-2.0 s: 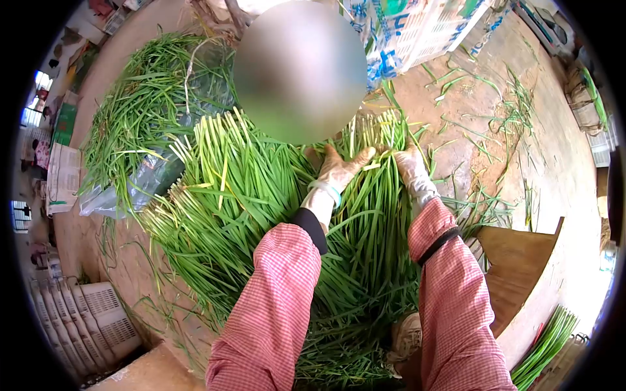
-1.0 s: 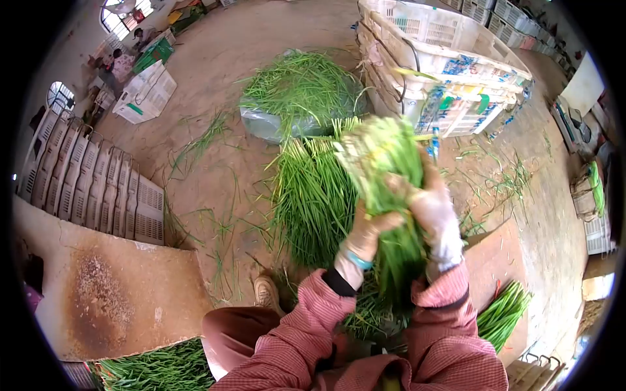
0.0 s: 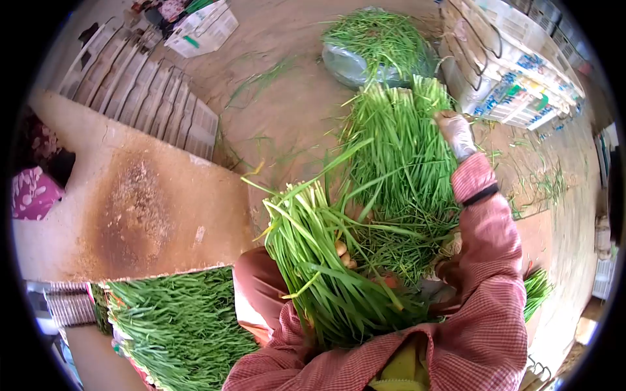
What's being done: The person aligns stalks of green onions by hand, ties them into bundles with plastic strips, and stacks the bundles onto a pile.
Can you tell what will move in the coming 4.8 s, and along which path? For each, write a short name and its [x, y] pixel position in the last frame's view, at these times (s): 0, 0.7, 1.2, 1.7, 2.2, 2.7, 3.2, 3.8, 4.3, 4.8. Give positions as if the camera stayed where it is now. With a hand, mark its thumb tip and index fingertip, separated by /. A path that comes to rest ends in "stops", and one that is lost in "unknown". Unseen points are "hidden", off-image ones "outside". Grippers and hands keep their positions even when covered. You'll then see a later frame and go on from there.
bunch of green onions: [318, 259] [305, 221] [221, 229] [326, 252] [324, 278] [322, 285] [286, 271] [291, 278] [293, 278] [297, 289]
left hand: [310, 250]/[321, 250] [318, 255]/[330, 210] [211, 246]/[219, 210] [304, 331]/[309, 306] [294, 339]/[297, 318] [284, 332]/[282, 321] [228, 300]/[225, 286] [228, 297]/[228, 282] [221, 290]/[230, 279] [225, 292]/[240, 285]
right hand: [425, 124]/[430, 121] [303, 260]/[296, 184] [235, 272]/[242, 201] [373, 228]/[365, 220] [405, 202]/[395, 209] [342, 287]/[358, 264] [480, 236]/[477, 240] [380, 281]/[364, 272] [429, 260]/[440, 243] [389, 253]/[382, 258]

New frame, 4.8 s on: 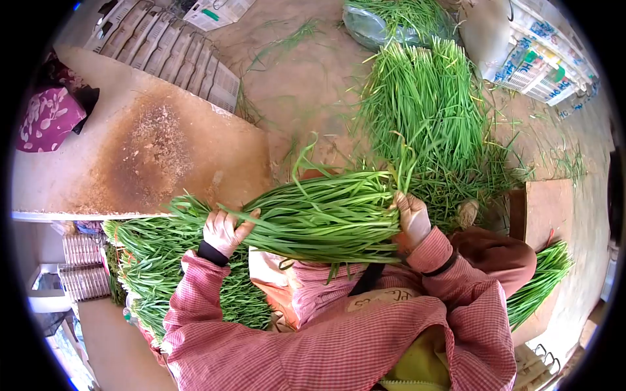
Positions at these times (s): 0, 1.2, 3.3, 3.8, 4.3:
bunch of green onions: [313, 217] [318, 224] [339, 234] [343, 244] [353, 255]
left hand: [235, 221]/[252, 210] [300, 303]/[304, 282] [325, 311]/[324, 286] [325, 306]/[324, 284] [326, 304]/[328, 286]
right hand: [410, 187]/[403, 193] [496, 154]/[484, 153] [511, 141]/[502, 136] [387, 249]/[387, 243] [408, 221]/[405, 195]

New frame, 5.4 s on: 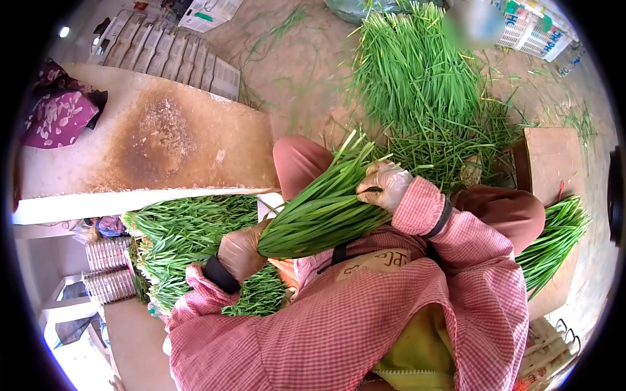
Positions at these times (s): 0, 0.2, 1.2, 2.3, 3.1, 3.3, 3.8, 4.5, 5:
bunch of green onions: [323, 210] [324, 208] [299, 210] [307, 195] [316, 198] [321, 196] [331, 195] [327, 198] [324, 202]
left hand: [276, 244]/[281, 221] [272, 238]/[276, 217] [225, 214]/[236, 205] [292, 280]/[300, 269] [298, 264]/[306, 253] stops
right hand: [367, 200]/[365, 187] [384, 190]/[386, 190] [402, 153]/[406, 155] [415, 125]/[411, 126] [392, 122]/[389, 121] [373, 130]/[371, 126] [387, 147]/[386, 120] [435, 119]/[431, 110] [361, 181]/[365, 177]

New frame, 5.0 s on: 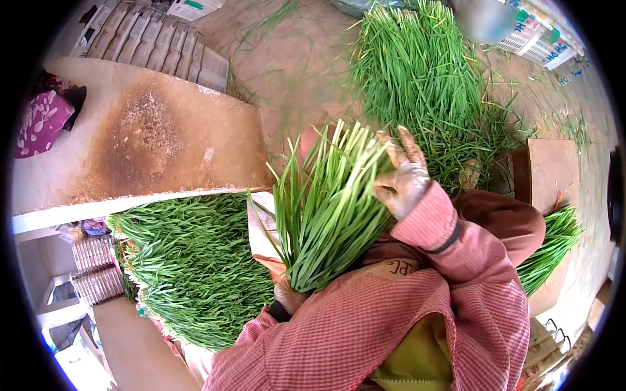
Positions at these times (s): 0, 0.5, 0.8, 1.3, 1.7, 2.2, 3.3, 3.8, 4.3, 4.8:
bunch of green onions: [328, 210] [343, 212] [349, 218] [331, 214] [420, 61] [382, 212] [366, 208] [363, 203] [354, 209] [349, 204]
left hand: [295, 276]/[306, 264] [297, 275]/[308, 264] [312, 284]/[302, 264] [270, 248]/[280, 234] [269, 33]/outside [310, 306]/[310, 272] [355, 257]/[348, 221] [337, 246]/[342, 227] [322, 233]/[343, 223] [316, 226]/[342, 218]
right hand: [373, 193]/[376, 188] [505, 164]/[505, 145] [448, 141]/[454, 122] [462, 158]/[458, 147] [400, 164]/[401, 152] [413, 151]/[399, 144] [383, 177]/[387, 154] [498, 110]/[504, 105] [382, 187]/[378, 160] [374, 175]/[374, 175]

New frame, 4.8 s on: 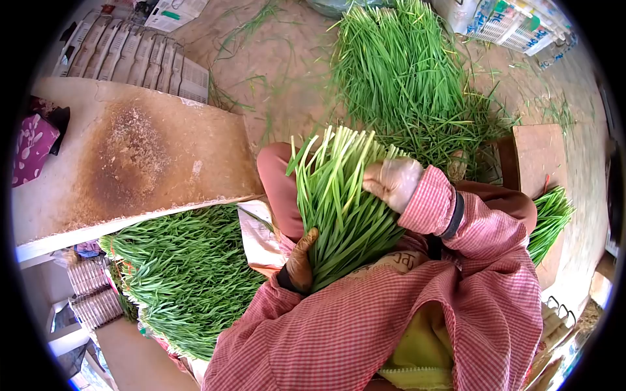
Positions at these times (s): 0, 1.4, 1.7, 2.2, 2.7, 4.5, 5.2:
bunch of green onions: [344, 207] [352, 196] [350, 201] [363, 204] [372, 207] [371, 197] [369, 191]
left hand: [315, 232]/[339, 221] [344, 251]/[348, 231] [347, 263]/[349, 240] [354, 262]/[348, 234] [360, 259]/[356, 228] [344, 213]/[368, 214] [347, 238]/[368, 211]
right hand: [367, 177]/[367, 177] [460, 143]/[456, 144] [474, 138]/[469, 143] [472, 119]/[480, 101] [472, 92]/[476, 59] [474, 123]/[462, 125] [410, 119]/[393, 116]

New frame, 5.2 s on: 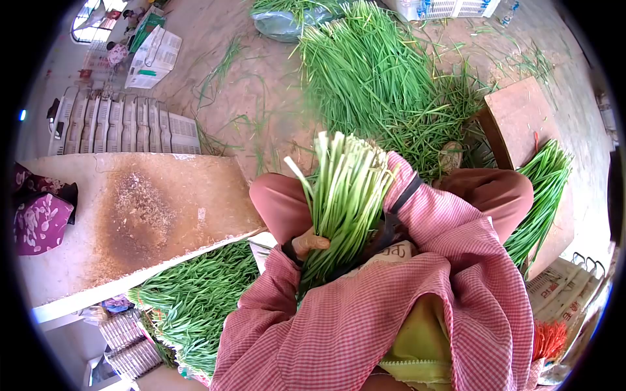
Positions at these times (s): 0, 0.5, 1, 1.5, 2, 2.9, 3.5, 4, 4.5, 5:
bunch of green onions: [342, 205] [332, 209] [340, 212] [356, 205] [355, 202] [349, 212] [335, 203] [585, 185] [537, 197] [541, 191]
left hand: [330, 252]/[350, 223] [347, 250]/[336, 218] [339, 261]/[335, 216] [324, 252]/[347, 225] [336, 235]/[359, 213] [320, 229]/[343, 219] [333, 235]/[339, 198] [579, 219]/[571, 189] [557, 186]/[536, 178] [571, 182]/[551, 156]
right hand: [365, 129]/[349, 130] [346, 215]/[348, 173] [365, 152]/[365, 157] [362, 151]/[352, 149] [398, 122]/[397, 120] [465, 156]/[467, 135] [342, 244]/[354, 166] [590, 201]/[588, 166] [557, 181]/[563, 183] [556, 168]/[557, 177]

